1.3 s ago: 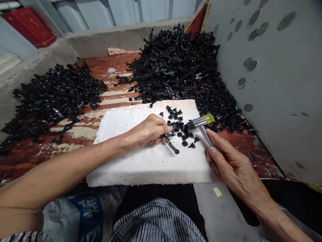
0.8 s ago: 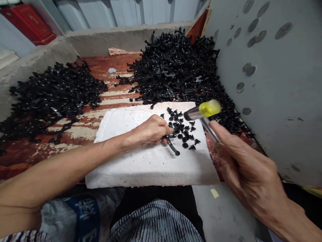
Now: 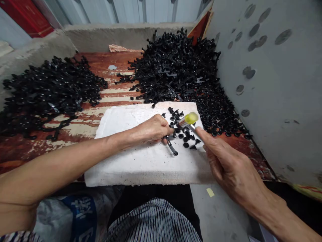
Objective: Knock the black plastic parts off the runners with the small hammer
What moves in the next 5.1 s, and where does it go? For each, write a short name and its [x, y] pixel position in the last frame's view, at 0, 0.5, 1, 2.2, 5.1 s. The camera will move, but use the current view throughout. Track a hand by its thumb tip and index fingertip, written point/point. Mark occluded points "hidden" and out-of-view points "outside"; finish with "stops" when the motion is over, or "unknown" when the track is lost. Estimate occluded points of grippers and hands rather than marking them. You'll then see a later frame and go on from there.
small hammer with yellow tip and black grip: [198, 136] [199, 149] [205, 149] [219, 151] [215, 156]
black plastic branched runner piece: [168, 140] [170, 138] [172, 143] [175, 143] [171, 139]
left hand: [173, 132]/[167, 138] [172, 130]/[171, 134] [173, 133]/[170, 144] [178, 138]/[172, 144] [178, 138]/[171, 142]
right hand: [207, 150]/[194, 127] [191, 146]/[190, 149] [192, 140]/[195, 142] [209, 143]/[209, 142] [215, 151]/[210, 133]

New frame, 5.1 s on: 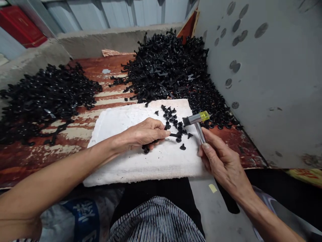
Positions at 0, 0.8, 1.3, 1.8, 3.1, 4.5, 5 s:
small hammer with yellow tip and black grip: [206, 148] [207, 146] [207, 146] [206, 146] [238, 158] [232, 151] [212, 149]
right hand: [205, 143]/[201, 127] [204, 144]/[201, 128] [204, 144]/[201, 128] [204, 145]/[199, 128] [226, 169]/[234, 142] [228, 165]/[226, 139] [222, 165]/[217, 139]

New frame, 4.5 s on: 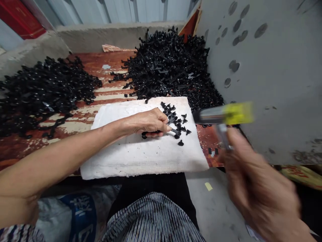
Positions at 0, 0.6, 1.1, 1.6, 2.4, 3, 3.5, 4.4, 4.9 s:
small hammer with yellow tip and black grip: [227, 145] [208, 143] [201, 142] [219, 145] [211, 137] [219, 143] [224, 146] stops
black plastic branched runner piece: [165, 130] [166, 130] [165, 131] [130, 107] hidden hidden hidden hidden hidden
black plastic branched runner piece: hidden hidden hidden hidden [135, 85] [179, 138] [200, 143] [179, 127] [178, 124]
left hand: [170, 131]/[162, 130] [170, 132]/[162, 132] [169, 133]/[161, 134] [133, 106]/[125, 110] [135, 88]/[135, 85] [180, 144]/[179, 141] [197, 149]/[198, 149] [184, 129]/[181, 131] [181, 127]/[178, 128]
right hand: [223, 159]/[222, 131] [217, 159]/[214, 133] [216, 160]/[215, 136] [216, 139]/[213, 124] [206, 132]/[210, 127] [213, 132]/[212, 139] [214, 138]/[211, 140] [210, 138]/[212, 140] [214, 139]/[214, 140]

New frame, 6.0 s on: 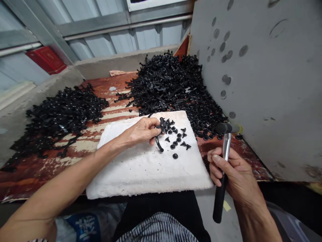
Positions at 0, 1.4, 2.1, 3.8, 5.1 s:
black plastic branched runner piece: [159, 133] [158, 132] [156, 125] [147, 129] hidden
left hand: [163, 133]/[163, 136] [160, 130]/[160, 132] [159, 122]/[158, 122] [150, 122]/[150, 126] unknown

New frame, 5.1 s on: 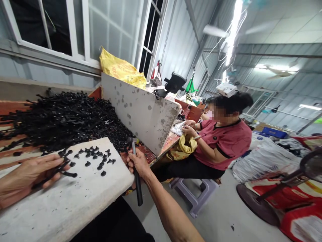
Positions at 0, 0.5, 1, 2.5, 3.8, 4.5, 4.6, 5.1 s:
small hammer with yellow tip and black grip: hidden hidden [137, 166] [130, 161] hidden [92, 148] [81, 158] [87, 154]
black plastic branched runner piece: hidden hidden [60, 166] [52, 176] [51, 179] stops

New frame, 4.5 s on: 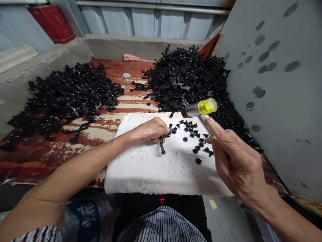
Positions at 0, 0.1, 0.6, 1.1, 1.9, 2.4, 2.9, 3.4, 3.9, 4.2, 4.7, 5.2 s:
small hammer with yellow tip and black grip: [210, 132] [190, 135] [195, 132] [205, 134] [214, 146] [228, 155] [233, 166] [233, 166] [221, 152] [213, 144] [230, 144] [211, 145]
black plastic branched runner piece: [163, 137] [163, 137] [163, 137] [170, 140] [183, 141] [178, 137] [178, 136] stops
left hand: [170, 133]/[160, 136] [170, 133]/[161, 136] [169, 134]/[163, 138] [177, 137]/[170, 144] [182, 139]/[174, 134] [180, 135]/[178, 136] [180, 133]/[178, 133] [180, 133]/[178, 133] [181, 132]/[179, 133] stops
right hand: [210, 143]/[197, 121] [206, 145]/[191, 126] [205, 143]/[193, 125] [199, 133]/[195, 135] [197, 142]/[202, 143] [216, 147]/[215, 152] [224, 158]/[220, 160] [225, 159]/[220, 161] [222, 159]/[212, 140] [223, 157]/[208, 135] [229, 155]/[217, 132] [222, 157]/[207, 138]

